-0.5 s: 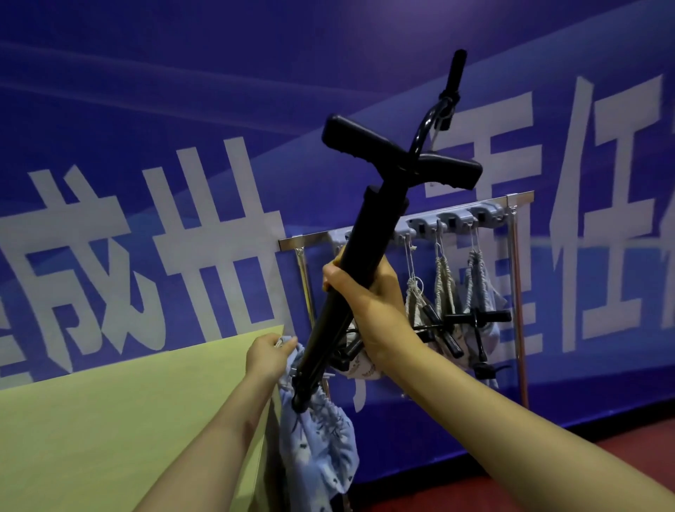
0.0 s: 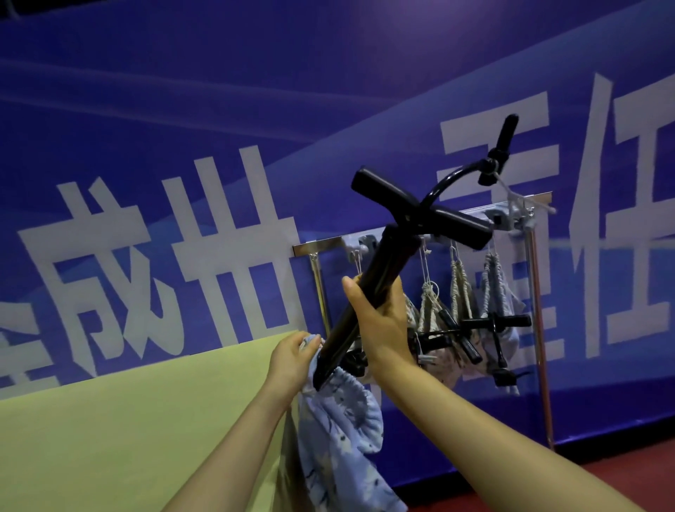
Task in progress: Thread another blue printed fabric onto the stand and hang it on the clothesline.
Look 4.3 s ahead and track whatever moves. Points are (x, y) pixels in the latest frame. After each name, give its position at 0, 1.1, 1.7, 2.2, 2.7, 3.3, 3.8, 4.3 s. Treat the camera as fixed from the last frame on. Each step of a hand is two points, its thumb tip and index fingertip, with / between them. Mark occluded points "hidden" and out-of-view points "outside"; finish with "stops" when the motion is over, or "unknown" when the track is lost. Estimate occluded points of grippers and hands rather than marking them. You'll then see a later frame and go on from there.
black hand air pump: (388, 264) (344, 347) (347, 359) (362, 300) (374, 315) (390, 315) (381, 377) (420, 363)
blue floral drawstring bag: (337, 443) (329, 434) (335, 435) (343, 412) (410, 439) (426, 430) (384, 481) (418, 459)
left hand: (319, 336)/(322, 344) (294, 300)/(309, 312) (297, 289)/(313, 297) (279, 307)/(278, 311) (317, 314)/(327, 317) (319, 286)/(308, 271) (363, 259)/(373, 269) (413, 253)/(427, 273)
right hand: (345, 280)/(357, 277) (341, 374)/(339, 362) (328, 374)/(320, 387) (339, 311)/(351, 300) (357, 336)/(368, 315) (375, 327)/(405, 307) (382, 366)/(373, 349) (409, 315)/(411, 298)

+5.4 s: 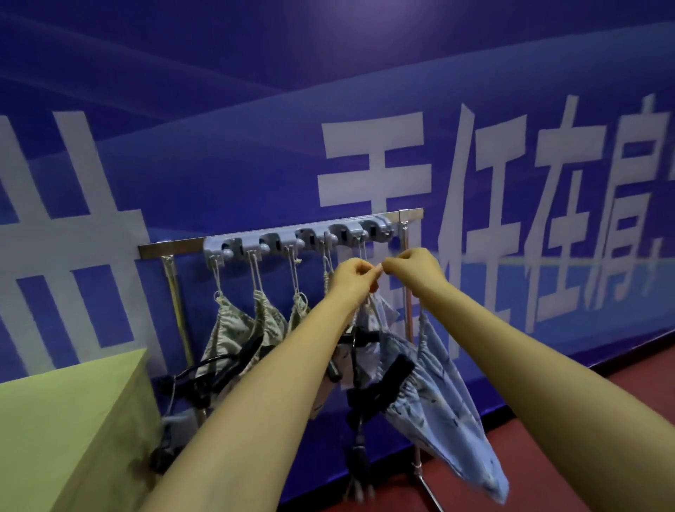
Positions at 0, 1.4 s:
black hand air pump: (385, 391) (390, 328)
blue floral drawstring bag: (441, 406) (398, 334)
right hand: (386, 265)/(389, 274) (389, 250)/(388, 250)

